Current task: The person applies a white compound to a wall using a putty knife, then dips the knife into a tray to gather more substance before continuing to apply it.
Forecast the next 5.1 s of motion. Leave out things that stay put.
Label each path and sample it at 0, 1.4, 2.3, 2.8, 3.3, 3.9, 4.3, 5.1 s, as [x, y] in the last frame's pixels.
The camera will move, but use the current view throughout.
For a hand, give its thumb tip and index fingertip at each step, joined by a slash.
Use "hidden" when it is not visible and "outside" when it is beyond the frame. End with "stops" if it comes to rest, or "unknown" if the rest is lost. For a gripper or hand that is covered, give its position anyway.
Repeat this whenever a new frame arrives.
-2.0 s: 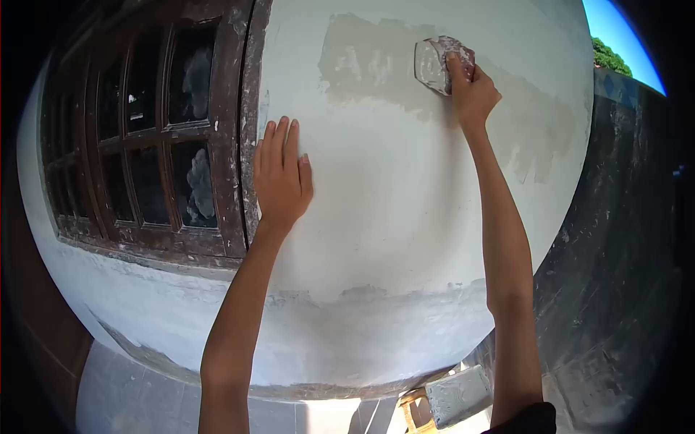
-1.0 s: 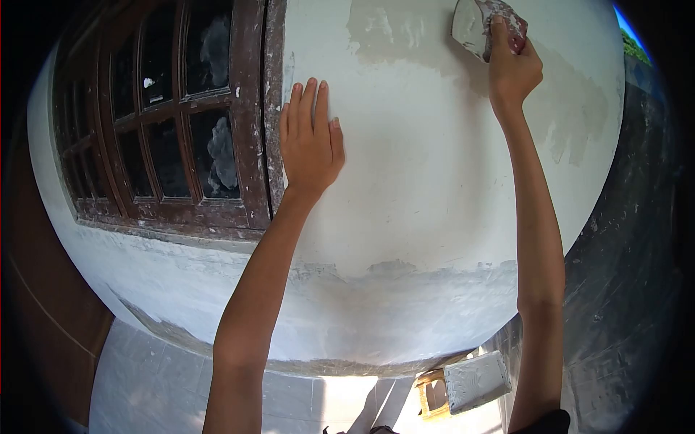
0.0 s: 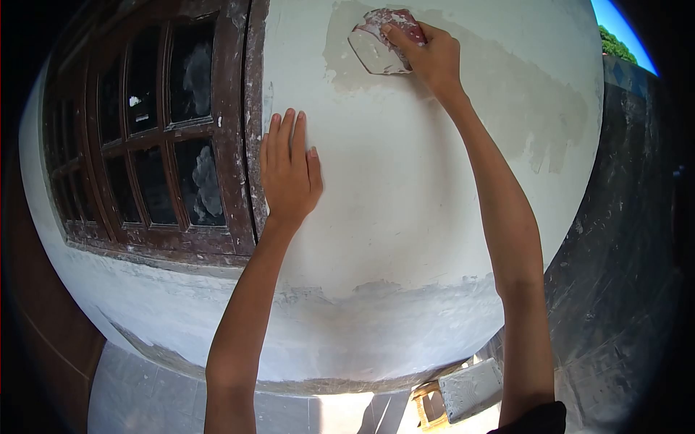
red putty knife: [386, 41] [391, 58] [436, 68] [375, 54] [508, 90] [515, 205] [537, 298] [505, 373]
left hand: [306, 150]/[301, 114] [307, 151]/[301, 116] [309, 150]/[302, 115] [309, 151]/[302, 115] [309, 151]/[302, 115] [372, 204]/[367, 172] [475, 301]/[471, 276] [488, 381]/[487, 368]
right hand: [381, 31]/[399, 39] [394, 45]/[403, 61] [441, 57]/[447, 81] [376, 42]/[386, 63] [513, 81]/[511, 99] [529, 196]/[518, 204] [545, 288]/[541, 298] [507, 370]/[507, 371]

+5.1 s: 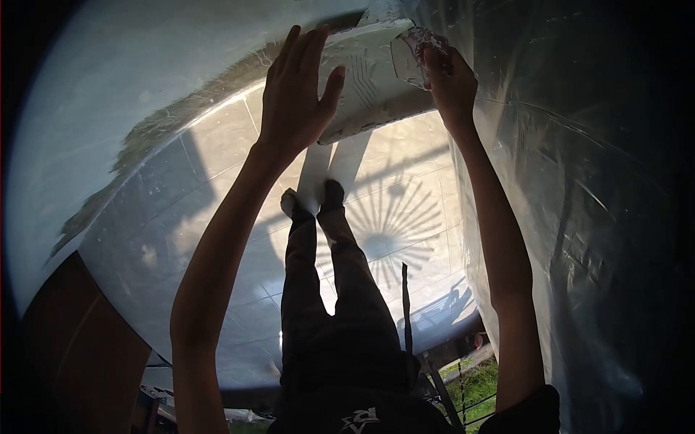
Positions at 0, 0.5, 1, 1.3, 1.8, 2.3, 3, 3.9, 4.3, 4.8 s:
red putty knife: [418, 56] [361, 41] [350, 50] [354, 80] [360, 126] [360, 113] [371, 103] hidden hidden hidden
left hand: [339, 71]/[326, 30] [338, 128]/[311, 94] [347, 139]/[304, 99] [347, 138]/[303, 100] [349, 141]/[305, 101] [348, 139]/[303, 101] [347, 140]/[303, 98] [141, 70]/[68, 67] unknown
right hand: [423, 49]/[427, 53] [361, 44]/[364, 37] [352, 51]/[352, 45] [365, 82]/[358, 78] [368, 122]/[363, 118] [359, 113]/[354, 106] [363, 94]/[361, 88] unknown

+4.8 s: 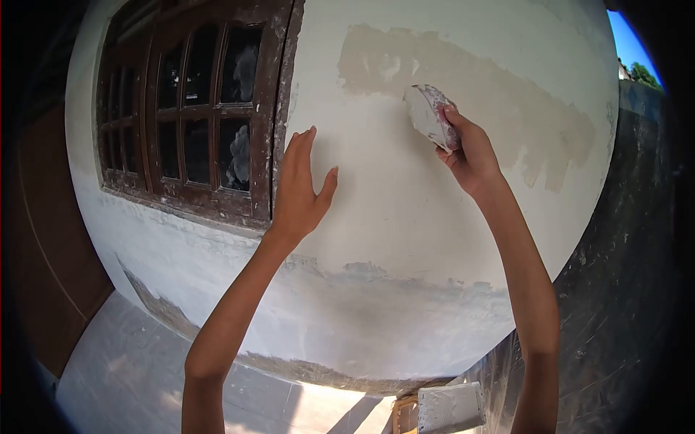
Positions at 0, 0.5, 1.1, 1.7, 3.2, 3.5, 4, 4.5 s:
red putty knife: [432, 117] [340, 19] [311, 19] [322, 53] [304, 86] [309, 35] [308, 110] [322, 61]
left hand: [332, 171]/[312, 132] [318, 155]/[308, 126] [317, 158]/[308, 130] [316, 159]/[309, 132] [314, 156]/[305, 149] stops
right hand: [447, 108]/[434, 113] [343, 7]/[349, 2] [314, 22]/[322, 18] [334, 63]/[326, 49] [320, 101]/[308, 85] [315, 38]/[317, 25] [316, 127]/[307, 110] [317, 60]/[334, 62]

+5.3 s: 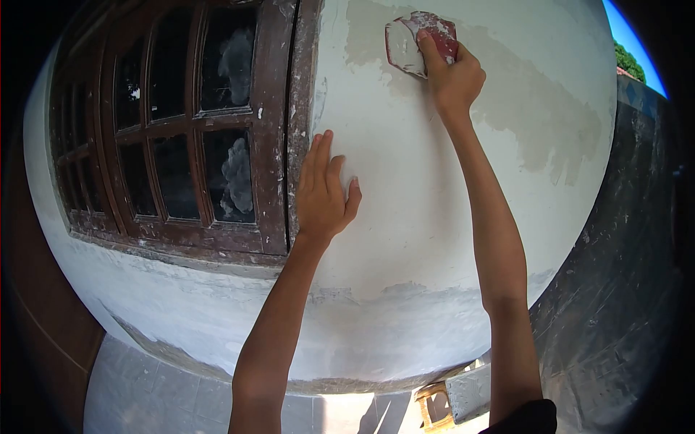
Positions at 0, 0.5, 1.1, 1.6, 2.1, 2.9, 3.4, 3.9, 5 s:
red putty knife: [420, 44] [386, 24] [382, 15] [427, 20] [454, 36] [481, 35] [473, 46] [401, 49] [440, 33]
left hand: [349, 177]/[340, 154] [351, 179]/[344, 155] [350, 179]/[344, 156] [350, 180]/[344, 155] [351, 179]/[345, 156] [353, 180]/[347, 157] [351, 179]/[347, 156] [351, 179]/[345, 155] [362, 155]/[351, 111]
right hand: [420, 35]/[434, 50] [381, 18]/[403, 29] [378, 7]/[401, 22] [428, 6]/[434, 22] [455, 21]/[464, 39] [480, 24]/[485, 41] [471, 38]/[479, 58] [399, 40]/[417, 52] [442, 20]/[445, 37]

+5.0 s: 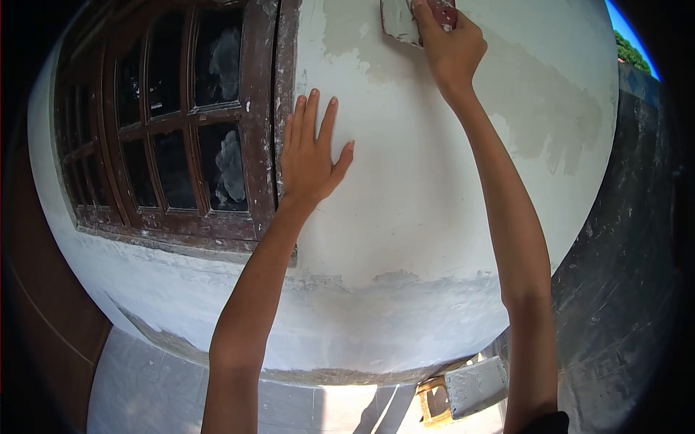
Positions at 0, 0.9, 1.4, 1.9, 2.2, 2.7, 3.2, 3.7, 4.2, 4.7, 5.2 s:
red putty knife: [416, 18] [384, 35] [365, 34] [474, 28] [367, 41] [438, 47] [493, 63] [531, 179] [553, 311] [522, 363] [491, 382]
right hand: [415, 5]/[423, 22] [388, 15]/[403, 28] [367, 12]/[379, 17] [478, 18]/[481, 34] [359, 33]/[381, 44] [440, 36]/[448, 52] [496, 53]/[500, 72] [541, 171]/[533, 177] [562, 307]/[556, 311] [526, 361]/[526, 359] [491, 380]/[493, 380]

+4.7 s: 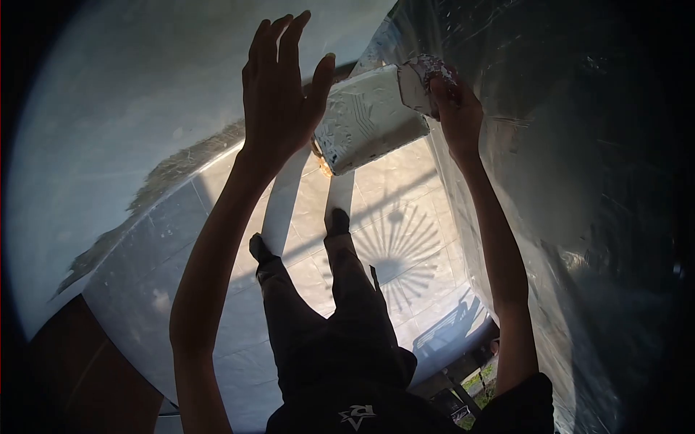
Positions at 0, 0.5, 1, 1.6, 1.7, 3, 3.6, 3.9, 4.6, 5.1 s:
red putty knife: [425, 85] [385, 110] [373, 110] [371, 110] [367, 114] [371, 142] [363, 104] [332, 35] hidden hidden
left hand: [329, 59]/[304, 14] [348, 139]/[330, 114] [354, 167]/[326, 140] [354, 172]/[320, 143] [353, 172]/[319, 143] [353, 171]/[316, 143] [316, 153]/[284, 131] [220, 148]/[172, 133] unknown
right hand: [433, 82]/[435, 77] [384, 108]/[390, 107] [374, 109]/[378, 109] [371, 112]/[374, 110] [368, 116]/[370, 114] [367, 139]/[367, 137] [361, 91]/[353, 94] [337, 15]/[317, 24] unknown

